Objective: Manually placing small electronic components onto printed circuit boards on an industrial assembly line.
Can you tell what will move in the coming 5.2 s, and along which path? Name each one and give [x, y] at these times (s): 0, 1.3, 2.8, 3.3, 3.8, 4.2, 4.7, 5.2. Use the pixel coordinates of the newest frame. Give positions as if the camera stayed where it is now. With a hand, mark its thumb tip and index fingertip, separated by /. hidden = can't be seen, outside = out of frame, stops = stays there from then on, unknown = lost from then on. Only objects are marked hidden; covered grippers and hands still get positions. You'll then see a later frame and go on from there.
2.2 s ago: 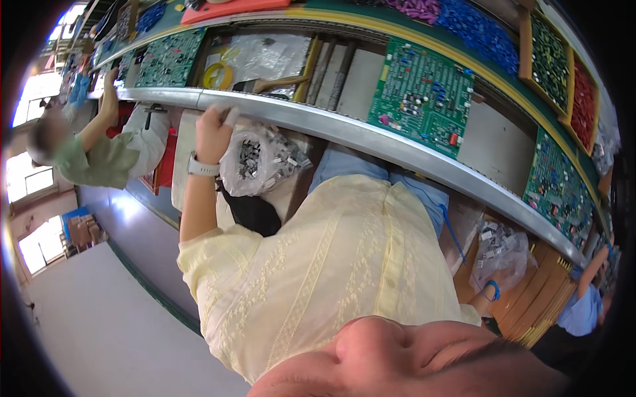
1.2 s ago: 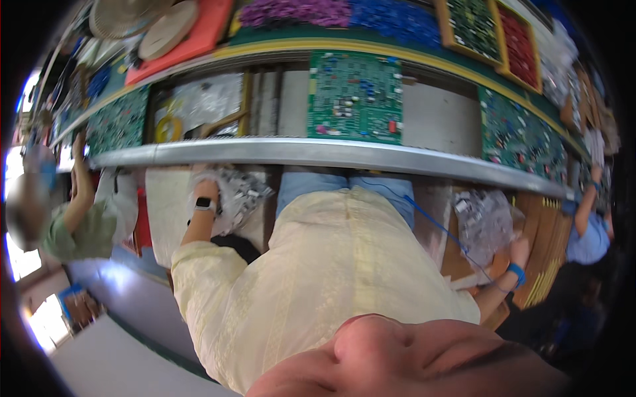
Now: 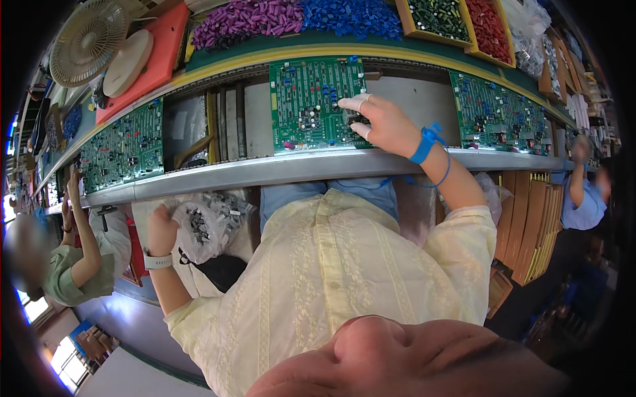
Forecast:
green circuit board: [319, 103] [319, 103] [319, 103] [319, 103] [319, 103] [319, 103] [319, 103] [363, 104]
black and silver connector: [167, 205] [281, 135] [292, 135] [288, 135] [285, 140] [284, 141] [285, 139] hidden
left hand: [180, 212]/[179, 207] [281, 141]/[281, 132] [287, 141]/[288, 133] [284, 144]/[286, 137] [280, 146]/[284, 138] [279, 145]/[282, 137] [279, 144]/[286, 134] [151, 130]/[143, 121]
right hand: [355, 126]/[341, 104] [353, 131]/[340, 109] [315, 167]/[298, 156] [303, 187]/[290, 176] [284, 192]/[272, 168] [279, 190]/[268, 167] [273, 191]/[267, 168] [317, 177]/[318, 145]

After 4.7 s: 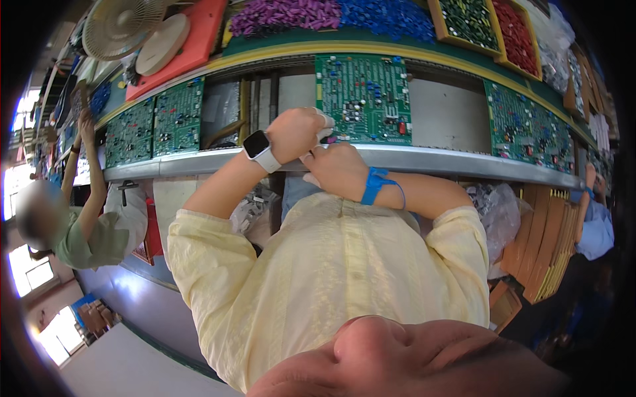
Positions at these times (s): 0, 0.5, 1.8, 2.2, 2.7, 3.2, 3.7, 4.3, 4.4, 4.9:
green circuit board: [363, 99] [408, 103] [479, 107] stops
green circuit board: [179, 117] [178, 116] [323, 86] stops
red capacitor: hidden hidden hidden hidden hidden hidden [411, 70] [375, 124] stops
left hand: [321, 134]/[328, 125] [190, 106]/[182, 97] [293, 55]/[288, 48] [305, 27]/[303, 19] [291, 103]/[292, 97] [301, 106]/[302, 101] [303, 110]/[305, 103] [343, 23]/[344, 16] [346, 25]/[345, 20] [349, 34]/[346, 29]
right hand: [309, 179]/[307, 156] [355, 170]/[360, 138] [433, 148]/[442, 138] [518, 69]/[520, 65] [514, 62]/[516, 58] [515, 56]/[517, 54] [417, 80]/[415, 61] [382, 130]/[375, 117] [381, 131]/[375, 120] [381, 132]/[380, 124]

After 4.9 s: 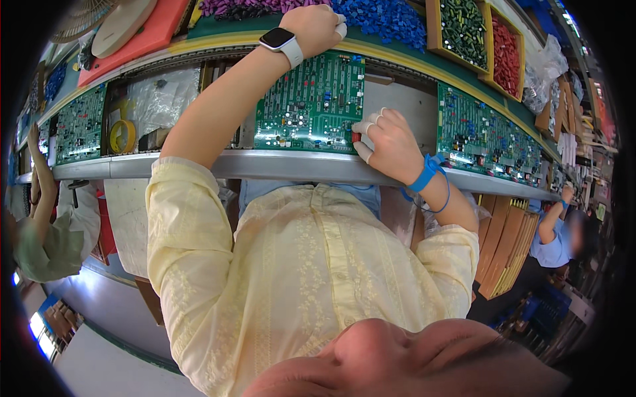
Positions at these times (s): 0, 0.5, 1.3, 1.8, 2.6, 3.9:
blue capacitor: [341, 19] [319, 36] [321, 85] [322, 84] hidden hidden
left hand: [339, 26]/[335, 20] [316, 38]/[316, 32] [312, 86]/[319, 81] [312, 87]/[319, 84] [296, 67]/[298, 57] [298, 13]/[292, 5]
right hand: [361, 141]/[360, 133] [367, 112]/[368, 101] [385, 43]/[383, 40] [338, 80]/[336, 74] [332, 87]/[326, 83] [330, 81]/[324, 77]

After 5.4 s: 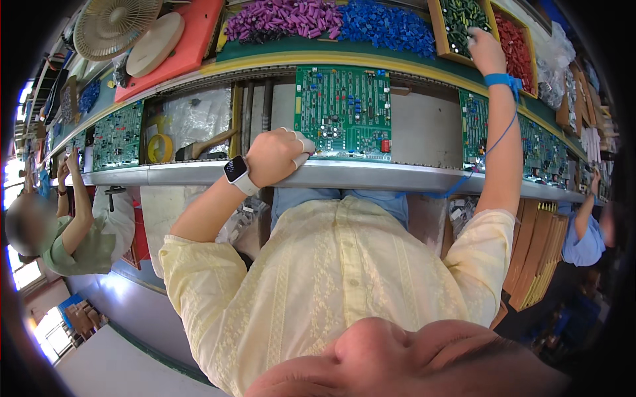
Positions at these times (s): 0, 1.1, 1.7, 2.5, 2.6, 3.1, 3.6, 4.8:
dark green capacitor: [470, 36] [353, 97] [344, 104] [347, 112] [346, 113] [344, 113] hidden hidden
left hand: [303, 156]/[309, 151] [353, 108]/[348, 91] [313, 122]/[316, 112] [329, 126]/[330, 121] [331, 128]/[333, 122] [331, 126]/[332, 121] [330, 126]/[330, 119] [325, 132]/[333, 123]
right hand: [468, 40]/[466, 31] [358, 110]/[356, 96] [350, 111]/[344, 102] [353, 117]/[350, 112] [352, 117]/[350, 112] [351, 117]/[349, 112] [377, 127]/[375, 109] [461, 256]/[469, 250]

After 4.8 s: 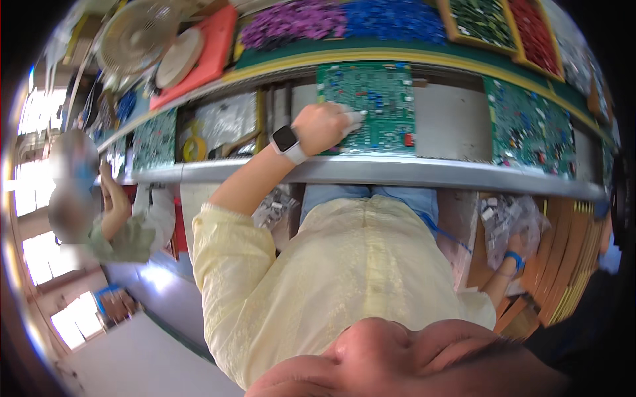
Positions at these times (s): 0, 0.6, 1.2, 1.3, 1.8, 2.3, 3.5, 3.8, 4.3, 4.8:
black and silver connector: hidden hidden [223, 186] [231, 170] [333, 128] [332, 132] [337, 134] [337, 132] [339, 134] hidden
black and silver connector: hidden hidden hidden hidden hidden [542, 259] [408, 123] [407, 123] [404, 124] [413, 127]
left hand: [350, 126]/[358, 116] [245, 204]/[244, 202] [233, 192]/[228, 191] [233, 176]/[229, 171] [336, 133]/[338, 124] [333, 138]/[336, 129] [336, 138]/[338, 132] [337, 137]/[338, 131] [335, 138]/[335, 133] [345, 138]/[346, 135]
right hand: [496, 268]/[505, 261] [438, 258]/[450, 250] [528, 193]/[536, 190] [529, 221]/[537, 221] [510, 245]/[515, 245] [541, 254]/[541, 251] [410, 131]/[398, 112] [410, 131]/[397, 113] [409, 132]/[397, 116] [418, 134]/[404, 118]

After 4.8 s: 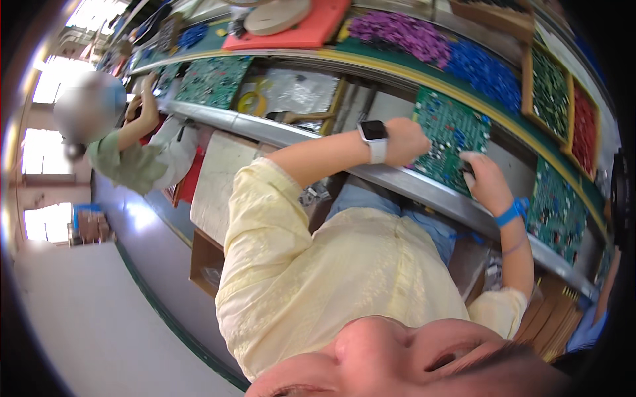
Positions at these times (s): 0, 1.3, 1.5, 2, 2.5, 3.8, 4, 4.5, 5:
green circuit board: [450, 137] [508, 164] [518, 174] [553, 206] [570, 212] stops
green circuit board: [212, 81] [243, 84] [269, 83] [324, 96] [396, 116] [402, 123] stops
red capacitor: hidden hidden hidden hidden hidden hidden hidden [573, 137] [519, 126]
left hand: [408, 155]/[410, 153] [238, 85]/[234, 74] [253, 81]/[251, 73] [310, 99]/[310, 88] [388, 137]/[390, 122] [371, 117]/[373, 112] [370, 121]/[373, 116] [364, 136]/[367, 129] [381, 121]/[382, 115]
right hand: [468, 175]/[463, 158] [438, 179]/[449, 176] [446, 181]/[456, 180] [520, 200]/[524, 203] [489, 115]/[491, 114] [566, 135]/[570, 133] [567, 139]/[571, 135] [572, 139]/[575, 134] [516, 133]/[521, 119]

